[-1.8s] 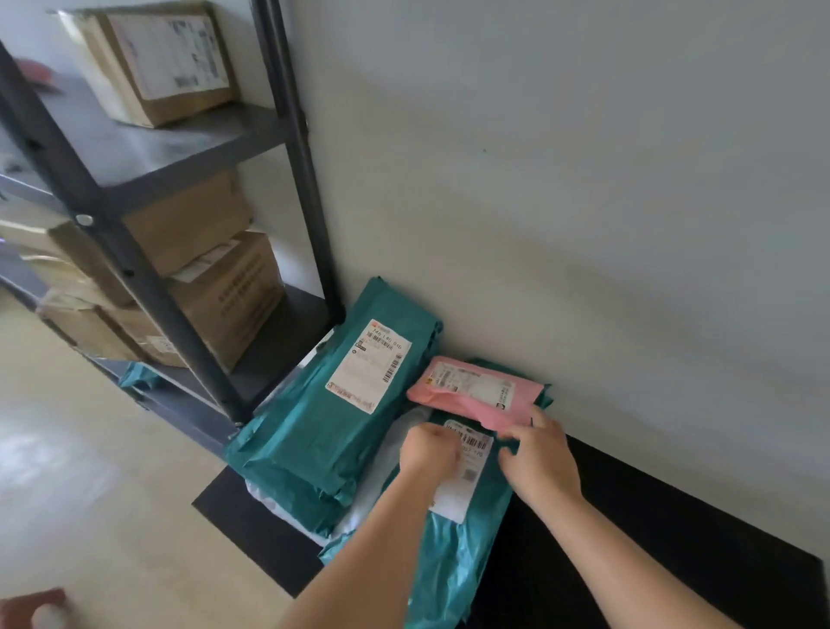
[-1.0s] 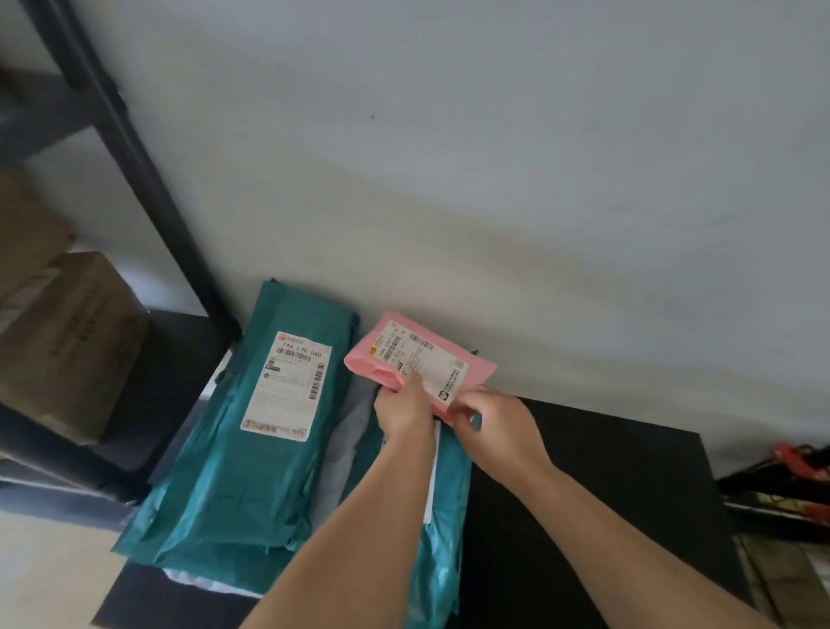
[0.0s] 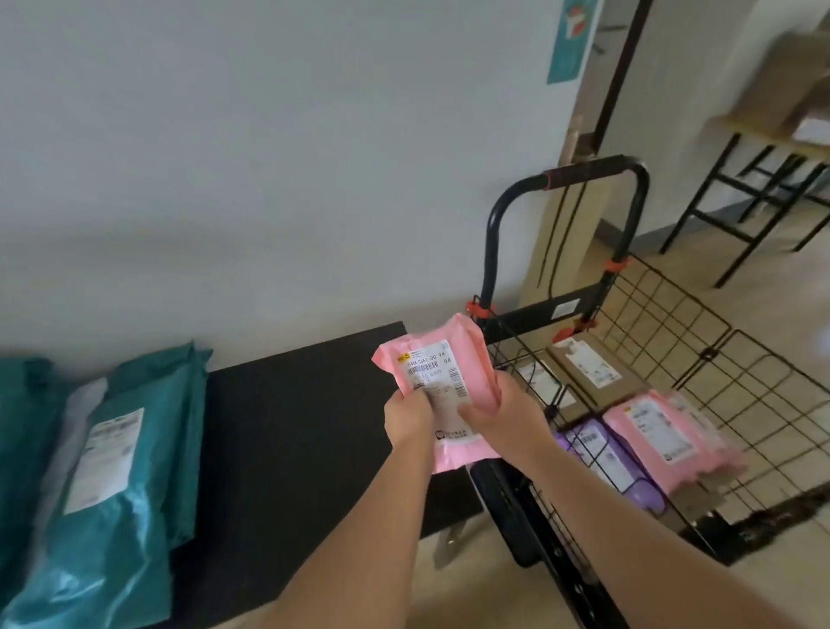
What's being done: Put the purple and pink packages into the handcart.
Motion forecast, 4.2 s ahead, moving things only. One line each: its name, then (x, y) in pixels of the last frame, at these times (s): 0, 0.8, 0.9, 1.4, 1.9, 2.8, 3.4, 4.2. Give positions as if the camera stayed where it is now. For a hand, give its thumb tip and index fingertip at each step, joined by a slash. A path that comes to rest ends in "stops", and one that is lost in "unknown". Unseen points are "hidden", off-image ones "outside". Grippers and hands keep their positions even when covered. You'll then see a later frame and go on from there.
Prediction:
small pink mailer bag: (442, 390) (680, 435) (686, 428) (695, 395) (675, 364) (617, 359) stops
left hand: (421, 400)/(432, 393) (661, 421)/(659, 421) (669, 415)/(667, 413) (675, 385)/(674, 378) (658, 363)/(662, 359) (621, 349)/(620, 359) (626, 354)/(626, 358) (632, 359)/(630, 358)
right hand: (457, 405)/(479, 382) (713, 440)/(730, 431) (719, 431)/(733, 421) (717, 404)/(725, 386) (713, 366)/(703, 342) (634, 365)/(627, 356) (649, 363)/(633, 353) (657, 348)/(643, 347)

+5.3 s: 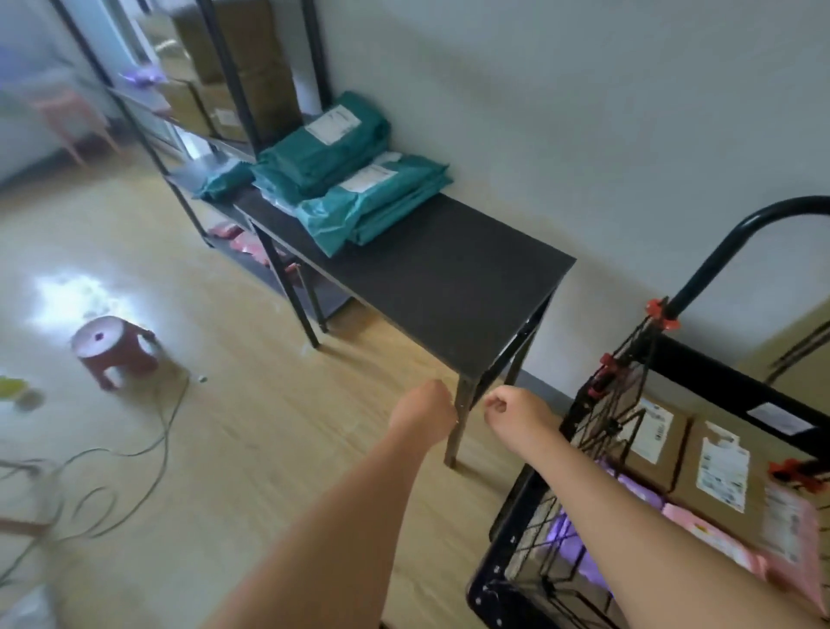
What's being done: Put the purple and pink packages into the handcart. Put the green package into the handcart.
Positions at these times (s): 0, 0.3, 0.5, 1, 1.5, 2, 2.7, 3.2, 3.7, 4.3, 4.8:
green mailer bag with white label: (367, 195) (367, 195) (367, 195) (367, 195) (367, 195) (367, 195) (362, 200) (365, 198) (380, 186) (402, 251) (441, 404)
left hand: (440, 400)/(444, 395) (318, 421)/(331, 409) (271, 421)/(280, 409) (253, 346)/(262, 341) (268, 237)/(281, 242) (309, 178)/(316, 185) (355, 176)/(365, 170) (370, 164)/(368, 172) (382, 159)/(390, 175) (409, 223)/(419, 227) (449, 365)/(467, 369)
right hand: (488, 401)/(480, 402) (400, 422)/(398, 425) (359, 414)/(362, 421) (309, 317)/(309, 335) (322, 214)/(317, 226) (371, 176)/(390, 179) (377, 184)/(393, 199) (386, 187)/(391, 189) (398, 168)/(410, 172) (422, 237)/(438, 241) (444, 412)/(465, 413)

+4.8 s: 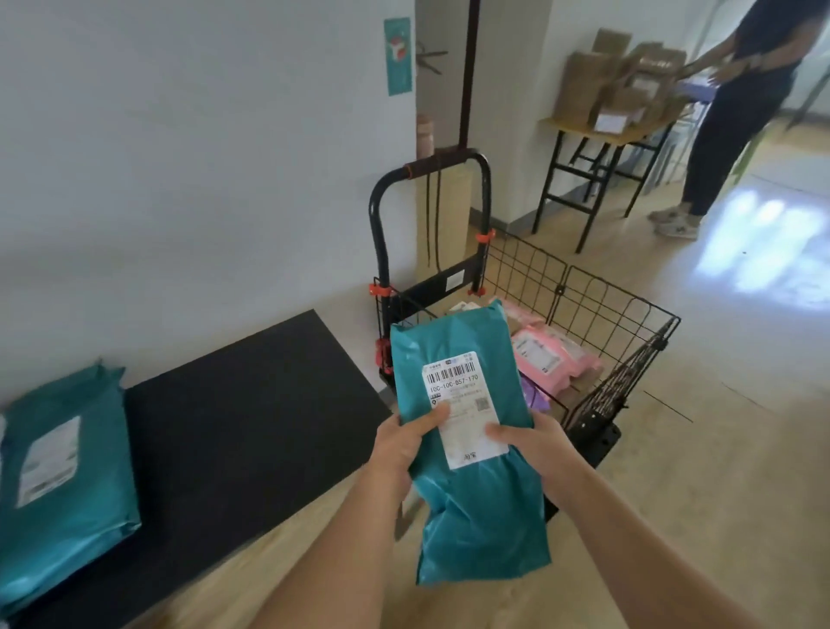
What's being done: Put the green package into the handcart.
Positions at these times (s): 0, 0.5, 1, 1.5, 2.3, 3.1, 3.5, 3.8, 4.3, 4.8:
green mailer bag with white label: (469, 441) (597, 405) (618, 316) (606, 283) (538, 306) (536, 317) (535, 325) (533, 329) (535, 329) (537, 313)
left hand: (454, 411)/(440, 408) (585, 391)/(571, 378) (605, 295)/(592, 289) (593, 274)/(568, 274) (533, 308)/(506, 304) (525, 327)/(497, 309) (527, 354)/(502, 311) (526, 355)/(502, 314) (530, 353)/(500, 319) (524, 348)/(500, 322)
right hand: (484, 436)/(485, 420) (617, 400)/(619, 385) (648, 316)/(633, 291) (641, 270)/(623, 259) (548, 301)/(533, 285) (539, 326)/(514, 307) (541, 339)/(511, 315) (537, 345)/(509, 323) (539, 347)/(509, 321) (539, 329)/(512, 307)

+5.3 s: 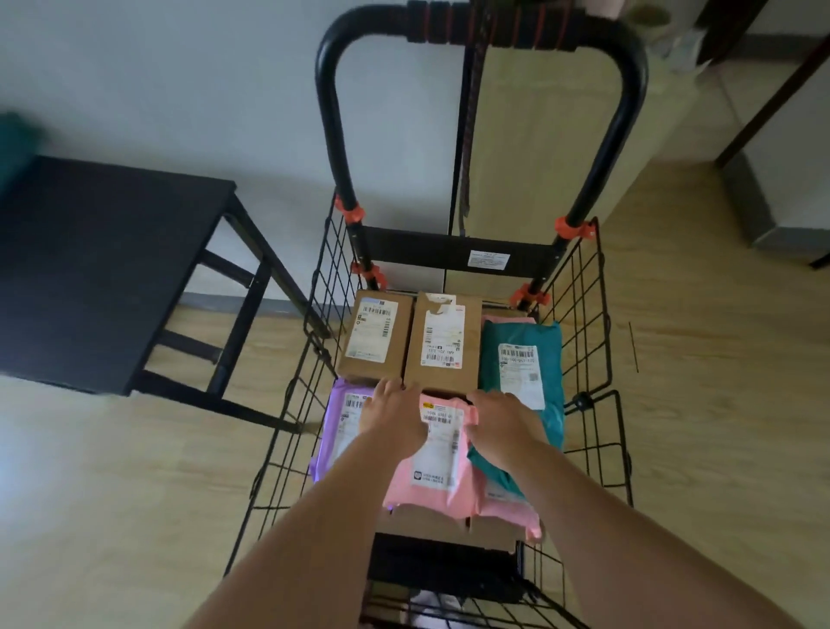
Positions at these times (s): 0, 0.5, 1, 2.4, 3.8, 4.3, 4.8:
left hand: (419, 420)/(418, 377) (342, 436)/(349, 392) (185, 484)/(197, 429) outside outside outside outside
right hand: (471, 416)/(468, 408) (390, 421)/(391, 419) (230, 466)/(241, 456) outside outside outside outside

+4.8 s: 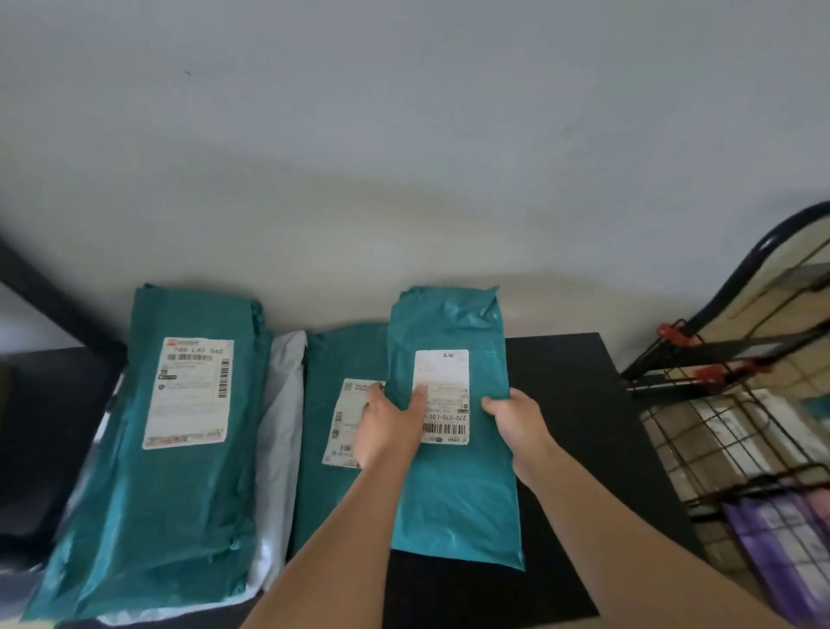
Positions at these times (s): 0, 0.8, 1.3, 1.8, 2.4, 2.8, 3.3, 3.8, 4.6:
green mailer bag with white label: (453, 423) (782, 576) outside outside outside outside outside stops
left hand: (419, 384)/(379, 387) (750, 510)/(696, 513) outside outside outside outside outside outside outside
right hand: (485, 403)/(478, 397) outside outside outside outside outside outside outside outside

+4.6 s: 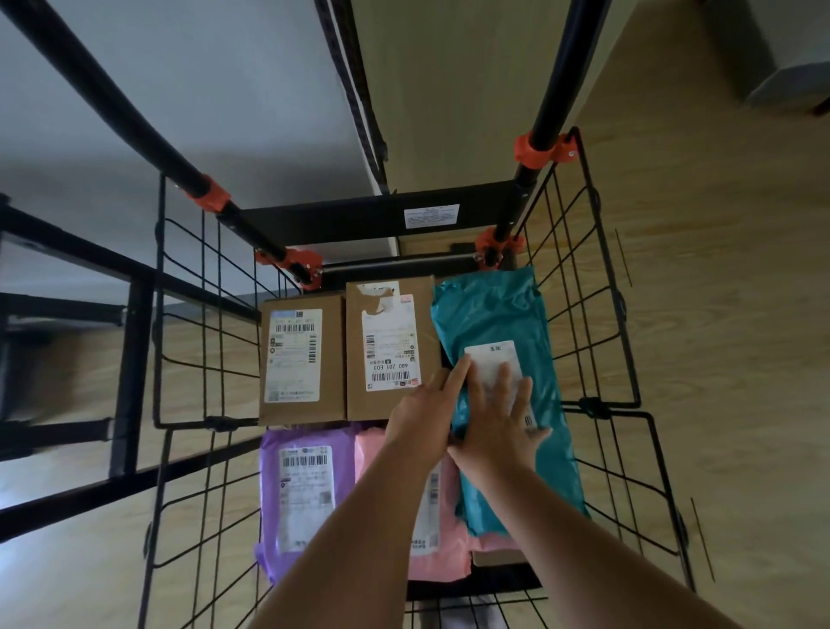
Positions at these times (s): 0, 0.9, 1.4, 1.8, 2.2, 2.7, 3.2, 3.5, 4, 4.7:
left hand: (446, 421)/(463, 348) (464, 397)/(453, 333) (439, 398)/(437, 342) (370, 458)/(374, 404) (220, 501)/(214, 436) outside outside outside outside outside
right hand: (444, 428)/(477, 362) (470, 442)/(470, 368) (482, 437)/(473, 363) (435, 447)/(420, 410) (291, 492)/(287, 485) outside outside outside outside outside

